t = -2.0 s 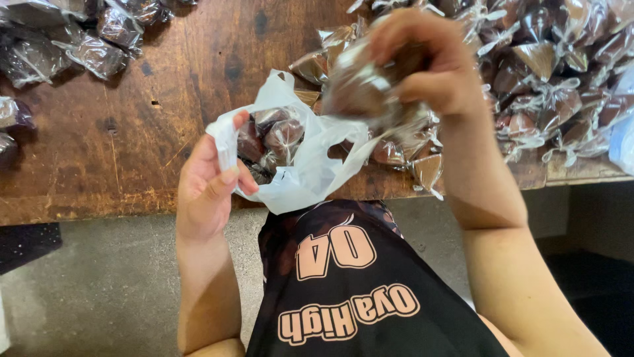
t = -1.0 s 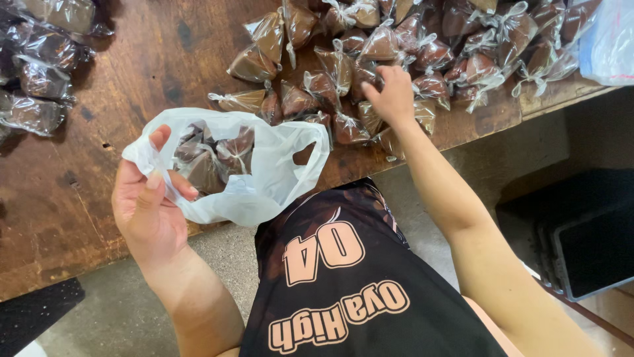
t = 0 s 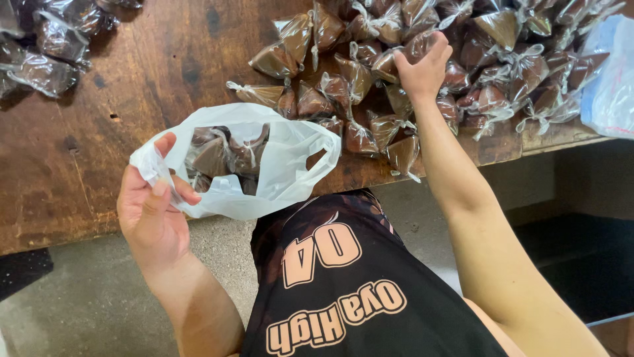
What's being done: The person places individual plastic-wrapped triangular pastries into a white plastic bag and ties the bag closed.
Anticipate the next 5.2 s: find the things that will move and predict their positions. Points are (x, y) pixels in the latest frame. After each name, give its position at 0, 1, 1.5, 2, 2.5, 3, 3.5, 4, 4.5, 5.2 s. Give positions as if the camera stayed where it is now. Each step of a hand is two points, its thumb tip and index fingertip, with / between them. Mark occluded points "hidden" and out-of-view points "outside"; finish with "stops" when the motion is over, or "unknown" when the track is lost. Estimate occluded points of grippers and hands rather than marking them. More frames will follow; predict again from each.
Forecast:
white plastic bag: (243, 161) (235, 153) (236, 153) (210, 172) (224, 167) (256, 229) (510, 338) outside outside outside
handful of wrapped brown pastries: (408, 55) (482, 26) (472, 29) (288, 153) (217, 160) hidden hidden hidden hidden hidden
left hand: (160, 184)/(158, 147) (151, 151)/(153, 118) (151, 162)/(151, 129) (178, 193)/(185, 119) (85, 211)/(146, 148) (112, 273)/(139, 221) (414, 294)/(431, 260) outside outside outside
right hand: (397, 53)/(436, 34) (470, 19)/(506, 4) (451, 39)/(476, 26) (315, 168)/(284, 144) (318, 160)/(328, 162) (346, 254)/(336, 258) outside outside outside outside

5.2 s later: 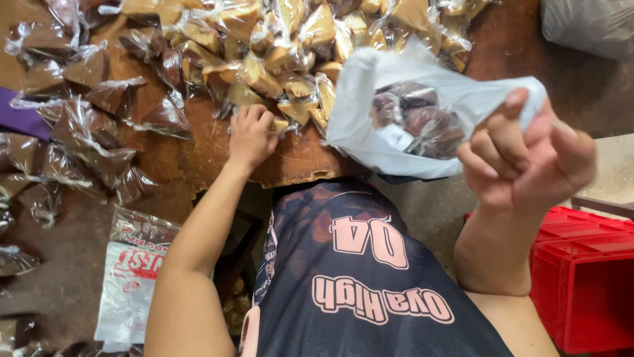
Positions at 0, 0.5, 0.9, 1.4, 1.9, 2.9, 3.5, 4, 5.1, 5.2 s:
white plastic bag: (411, 117) (409, 120) (419, 117) (416, 116) (455, 120) (414, 116) (414, 120) stops
handful of wrapped yellow pastries: (260, 111) (260, 111) (264, 79) (264, 90) (379, 134) (423, 117) (427, 122) (426, 127) stops
handful of wrapped yellow pastries: hidden hidden hidden hidden hidden (283, 54) (283, 54) (288, 57) (309, 48) (305, 40)
left hand: (270, 135)/(270, 123) (305, 98)/(293, 80) (282, 83)/(264, 77) (269, 80)/(250, 88) (374, 127)/(379, 112) (306, 108)/(312, 77) (269, 69)/(271, 42) (305, 88)/(295, 47) (320, 46)/(312, 42) (296, 48)/(299, 39)
right hand: (569, 123)/(516, 107) (575, 150)/(532, 138) (586, 147)/(550, 131) (566, 143)/(533, 134) (558, 160)/(504, 131) (547, 151)/(513, 119) (549, 171)/(520, 140) (544, 181)/(518, 152) (541, 173)/(516, 151) (545, 174)/(515, 152)

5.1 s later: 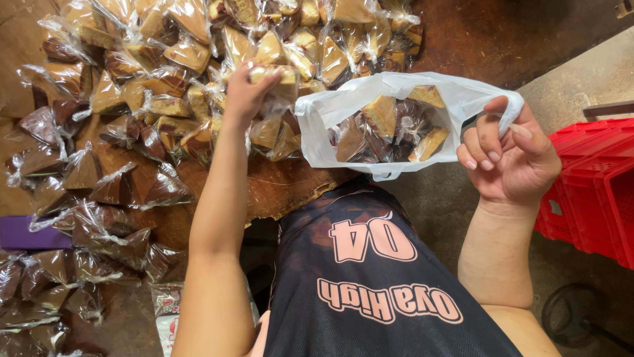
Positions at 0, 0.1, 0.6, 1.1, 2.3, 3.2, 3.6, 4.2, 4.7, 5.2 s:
white plastic bag: (386, 123) (389, 122) (388, 128) (386, 123) (404, 131) (412, 130) (412, 120) (398, 133) (392, 123) (382, 123)
handful of wrapped yellow pastries: (269, 79) (262, 78) (400, 127) (410, 118) hidden hidden hidden hidden hidden hidden
handful of wrapped yellow pastries: hidden hidden (308, 51) (307, 46) (426, 125) (444, 123) (424, 115) hidden hidden hidden
left hand: (279, 74)/(271, 72) (255, 89)/(257, 77) (403, 130)/(410, 127) (289, 65)/(314, 34) (443, 136)/(423, 107) (355, 208)/(368, 199) (383, 110)/(360, 112) (451, 127)/(513, 40) (431, 140)/(473, 116) (386, 80)/(382, 96)
right hand: (526, 131)/(495, 117) (530, 131)/(494, 119) (498, 191)/(438, 155) (509, 174)/(459, 141) (511, 151)/(465, 129) (524, 123)/(493, 109) (482, 101)/(469, 82) (484, 101)/(491, 87) (431, 116)/(459, 57) (384, 125)/(401, 86)

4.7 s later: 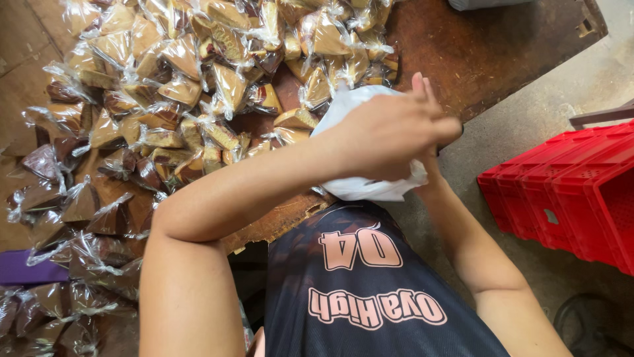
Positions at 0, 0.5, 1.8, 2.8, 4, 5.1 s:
left hand: (402, 158)/(436, 134) (361, 105)/(358, 119) (378, 136)/(384, 108) (389, 134)/(383, 123) (386, 132)/(387, 93) (374, 155)/(368, 142)
right hand: (398, 136)/(421, 82) (361, 145)/(371, 110) (403, 138)/(389, 112) (398, 140)/(375, 121) (393, 124)/(381, 96) (374, 162)/(379, 156)

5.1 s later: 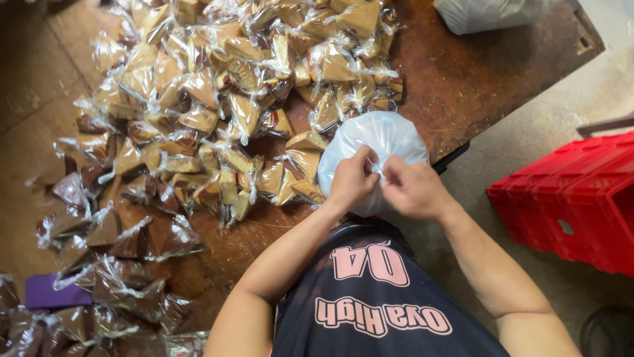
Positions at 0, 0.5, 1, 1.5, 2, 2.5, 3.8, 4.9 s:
white plastic bag: (372, 159) (385, 160) (508, 129) (537, 49) hidden hidden hidden hidden
left hand: (383, 175)/(377, 162) (398, 173)/(385, 176) (566, 148)/(554, 145) (481, 141)/(467, 122) outside outside outside outside
right hand: (384, 183)/(389, 177) (438, 173)/(448, 158) (522, 149)/(512, 134) (567, 64)/(573, 60) (504, 128)/(517, 128) (373, 290)/(362, 279) outside outside

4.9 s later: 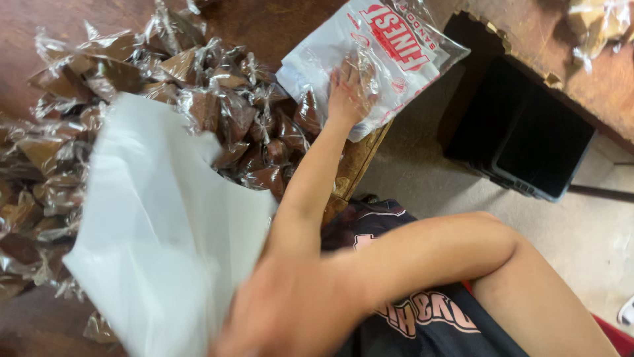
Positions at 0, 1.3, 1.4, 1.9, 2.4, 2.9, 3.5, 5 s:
white plastic bag: (163, 233) (457, 241) (442, 252) outside outside outside outside outside
left hand: (375, 95)/(369, 67) (417, 295)/(409, 280) (408, 308)/(401, 297) outside outside outside outside outside
right hand: (265, 351)/(251, 344) (541, 178)/(510, 169) (519, 180)/(493, 174) (369, 299)/(362, 283) outside outside outside outside

